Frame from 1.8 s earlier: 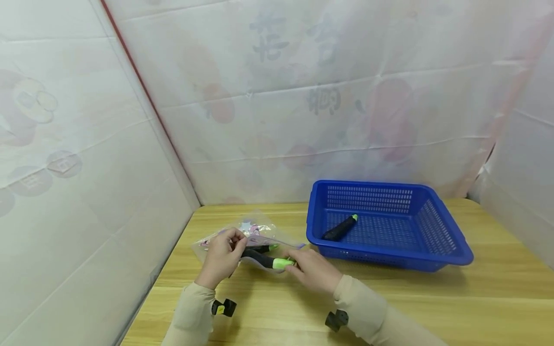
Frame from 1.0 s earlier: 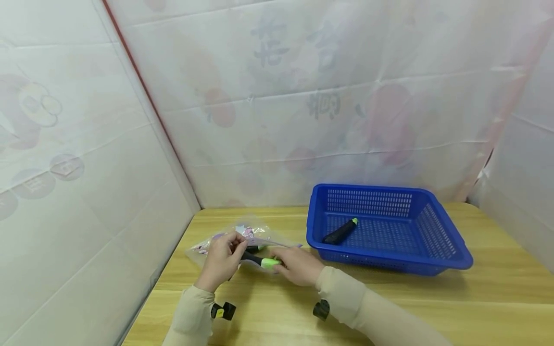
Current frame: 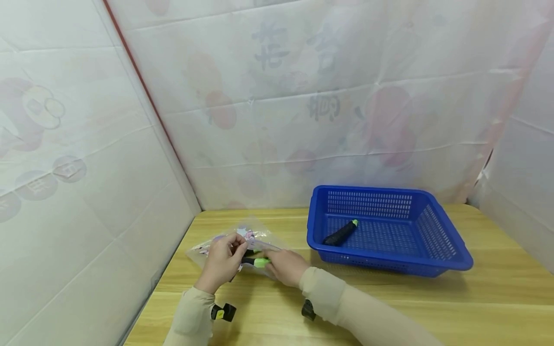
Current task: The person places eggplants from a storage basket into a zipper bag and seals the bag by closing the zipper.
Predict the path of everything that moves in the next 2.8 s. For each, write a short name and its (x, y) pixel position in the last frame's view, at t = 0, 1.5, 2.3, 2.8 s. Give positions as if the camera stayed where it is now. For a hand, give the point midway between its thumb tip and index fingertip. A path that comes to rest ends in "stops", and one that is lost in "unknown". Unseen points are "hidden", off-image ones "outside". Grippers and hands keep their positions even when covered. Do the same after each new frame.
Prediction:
right hand: (269, 264) (272, 266) (277, 269) (310, 242)

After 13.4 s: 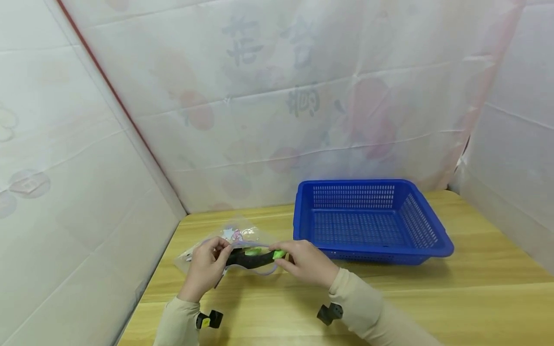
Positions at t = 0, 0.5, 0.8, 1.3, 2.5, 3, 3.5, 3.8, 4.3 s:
dark eggplant with bright green stem: (255, 260) (252, 265) (251, 265) (251, 263) (238, 262) stops
right hand: (278, 258) (273, 261) (274, 263) (277, 264) (261, 261) stops

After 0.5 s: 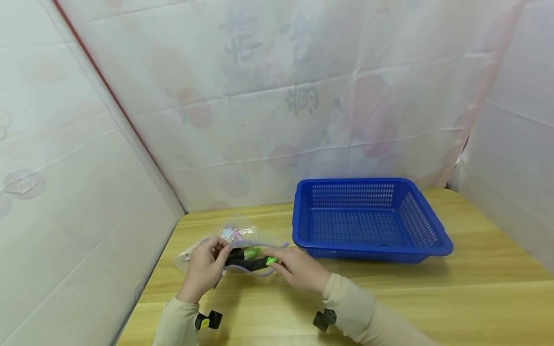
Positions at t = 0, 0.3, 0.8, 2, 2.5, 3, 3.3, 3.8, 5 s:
dark eggplant with bright green stem: (251, 264) (251, 264) (251, 263) (237, 262) stops
right hand: (272, 261) (273, 262) (277, 263) (260, 261) (257, 259) (255, 263) (258, 261) stops

